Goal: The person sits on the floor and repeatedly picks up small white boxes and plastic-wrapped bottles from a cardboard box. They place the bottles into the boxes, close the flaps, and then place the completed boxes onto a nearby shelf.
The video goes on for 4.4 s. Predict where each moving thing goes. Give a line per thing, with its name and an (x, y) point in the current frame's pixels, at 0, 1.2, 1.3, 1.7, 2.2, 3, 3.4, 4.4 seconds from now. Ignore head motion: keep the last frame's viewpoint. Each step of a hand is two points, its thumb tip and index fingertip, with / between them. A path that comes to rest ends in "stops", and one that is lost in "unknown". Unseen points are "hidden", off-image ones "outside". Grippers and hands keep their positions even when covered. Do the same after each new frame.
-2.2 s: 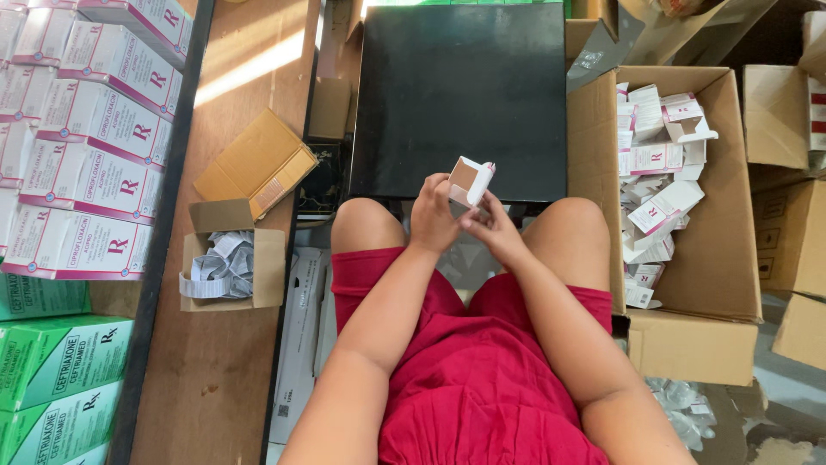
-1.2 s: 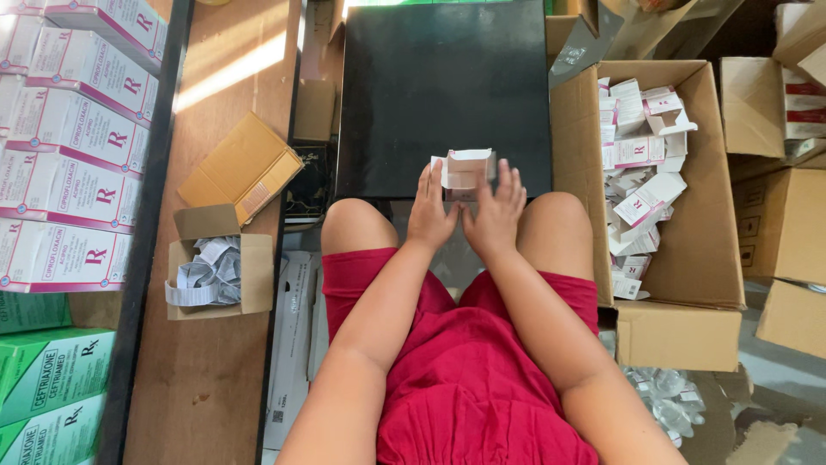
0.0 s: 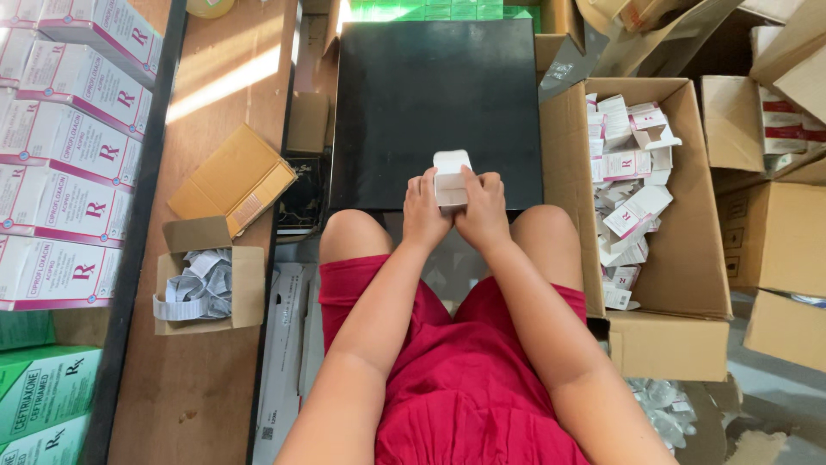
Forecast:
white and pink medicine box: (450, 185) (459, 161) (459, 161) (459, 161) (459, 161) (459, 161) (445, 166) (467, 141)
clear plastic bottle: hidden hidden hidden hidden hidden (585, 187) (486, 164) (502, 163)
left hand: (456, 207)/(436, 168) (507, 229)/(487, 187) (562, 253)/(565, 213) (662, 364)/(670, 346) (625, 349)/(624, 334) (512, 232)/(512, 197) (446, 195)/(440, 164) (487, 204)/(493, 182)
right hand: (465, 209)/(468, 166) (711, 327)/(730, 311) (760, 375)/(797, 371) (615, 408)/(620, 400) (586, 415)/(598, 422) (566, 193)/(588, 171) (469, 179)/(475, 155) (607, 213)/(629, 217)

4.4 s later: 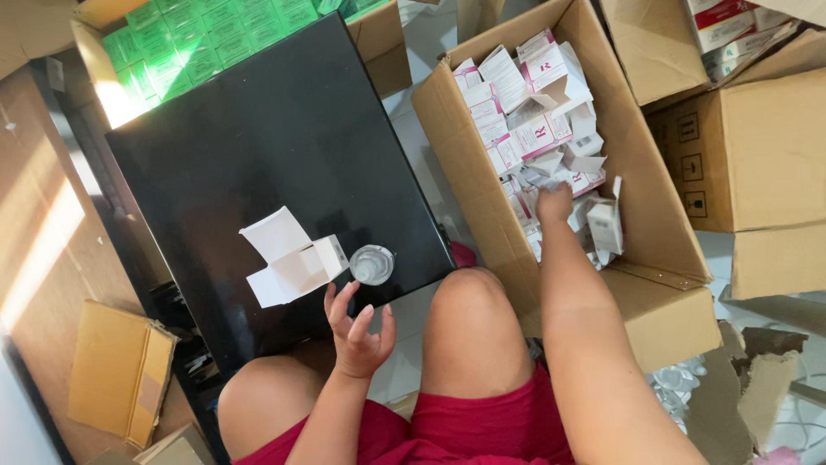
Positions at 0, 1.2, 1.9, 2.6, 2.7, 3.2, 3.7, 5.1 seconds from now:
clear plastic bottle: (372, 265) (372, 265) (378, 317) (335, 364) (337, 354) (331, 328) (324, 343) (333, 311)
folded paper leaflet: (538, 178) (341, 323) (344, 310) (325, 320) (340, 310) (351, 312) (349, 327) (354, 306)
left hand: (384, 305)/(369, 309) (364, 334)/(333, 323) (388, 341)/(375, 340) (373, 344)/(283, 333) (373, 348)/(280, 325) (359, 339)/(309, 291) (348, 349)/(307, 296) (354, 321)/(294, 287)
right hand: (541, 180)/(566, 173) (397, 265)/(407, 234) (373, 313)/(394, 284) (353, 332)/(342, 308) (358, 318)/(347, 300) (351, 309)/(353, 286) (357, 357)/(352, 320) (362, 293)/(360, 284)

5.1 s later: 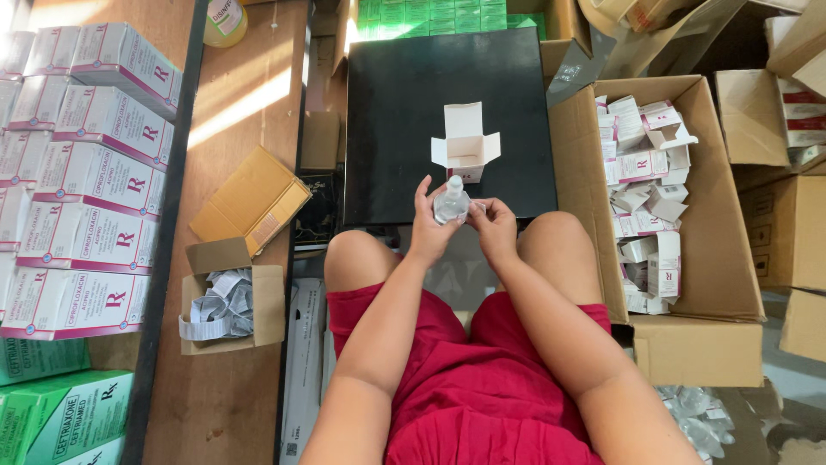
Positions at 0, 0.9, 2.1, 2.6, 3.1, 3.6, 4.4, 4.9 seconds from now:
clear plastic bottle: (450, 204) (490, 144) (468, 145) (478, 157) (470, 155) (470, 155) hidden hidden
folded paper leaflet: (462, 213) (475, 155) hidden hidden hidden hidden hidden hidden
left hand: (460, 220)/(428, 178) (468, 198)/(453, 158) (457, 206)/(451, 158) (466, 207)/(454, 157) (466, 206)/(461, 162) (469, 208)/(462, 165) (474, 212)/(459, 158) (470, 201)/(440, 152)
right hand: (472, 205)/(470, 202) (479, 164)/(504, 134) (454, 158)/(488, 135) (463, 176)/(495, 149) (462, 178)/(488, 156) (461, 188)/(481, 145) (483, 146)/(503, 107) (493, 178)/(480, 156)

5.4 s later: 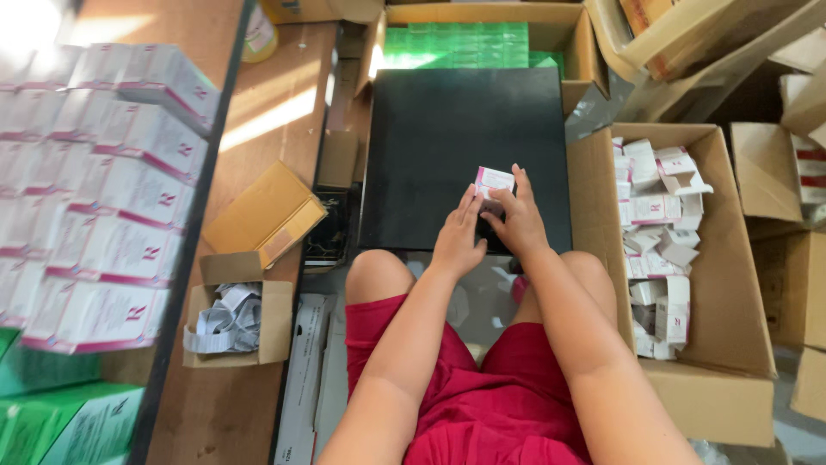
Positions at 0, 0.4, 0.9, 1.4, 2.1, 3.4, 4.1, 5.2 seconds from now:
white and pink medicine box: (493, 189) (451, 236) (148, 221) outside outside hidden hidden hidden
left hand: (482, 244)/(478, 195) (464, 250)/(449, 215) (215, 211)/(111, 195) unknown
right hand: (488, 210)/(495, 191) (466, 244)/(465, 220) outside (441, 394)/(430, 379) (449, 255)/(444, 239) outside outside (611, 440)/(611, 400)

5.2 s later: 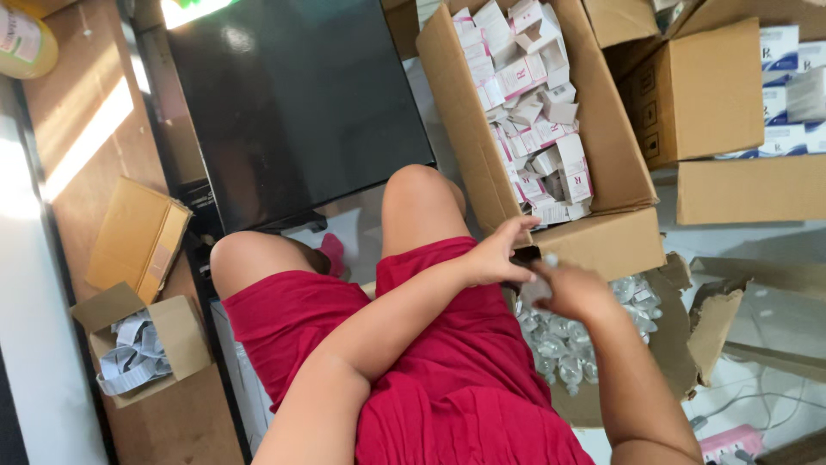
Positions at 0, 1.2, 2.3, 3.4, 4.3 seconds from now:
clear plastic bottle: (538, 284) (329, 145) (322, 128) stops
white and pink medicine box: hidden (527, 111) (379, 117) (307, 188) (309, 183)
left hand: (532, 275)/(536, 220) (356, 160)/(300, 138) (318, 228)/(285, 183) (298, 212)/(297, 190) (316, 207)/(299, 190)
right hand: (538, 307)/(535, 271) (515, 119)/(526, 93) (391, 160)/(402, 142) (329, 225)/(331, 205) (337, 218)/(341, 186)

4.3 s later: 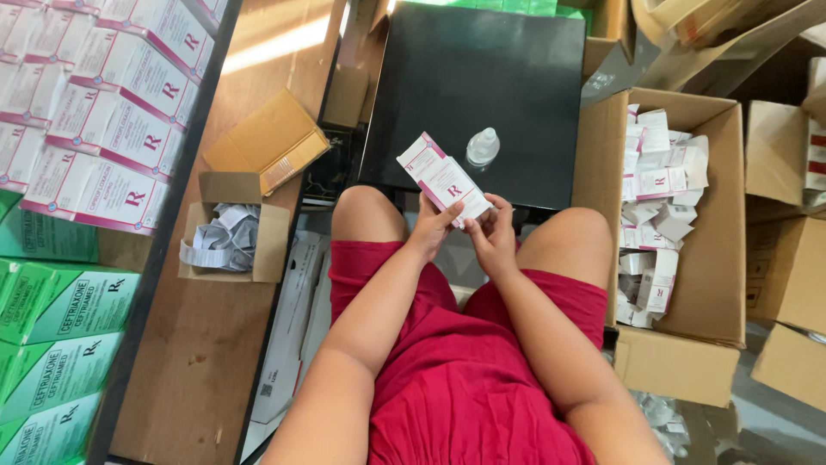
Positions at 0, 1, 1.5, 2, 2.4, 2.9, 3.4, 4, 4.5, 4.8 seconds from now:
clear plastic bottle: (481, 149) (481, 149) (481, 149) (481, 149) (481, 149) (481, 149) (481, 149) (499, 145) (497, 171) (478, 197)
white and pink medicine box: (447, 183) (467, 191) (431, 147) stops
folded paper leaflet: hidden hidden hidden hidden (234, 222) (296, 224) (373, 227) (528, 196) (508, 191) (492, 186)
left hand: (460, 203)/(444, 184) (467, 206)/(434, 176) (446, 171)/(401, 151) (390, 176)/(328, 155) (261, 230)/(240, 220) (233, 263)/(220, 259) (379, 247)/(367, 247) (512, 169)/(484, 130) (498, 179)/(499, 165) (490, 225)/(473, 180)
right hand: (469, 221)/(486, 197) (475, 220)/(480, 198) (456, 234)/(458, 220) (451, 241)/(452, 226) (450, 248)/(451, 232) (453, 253)/(456, 236) (460, 227)/(452, 217) (543, 187)/(544, 184) (525, 179)/(532, 162) (501, 189)/(506, 177)

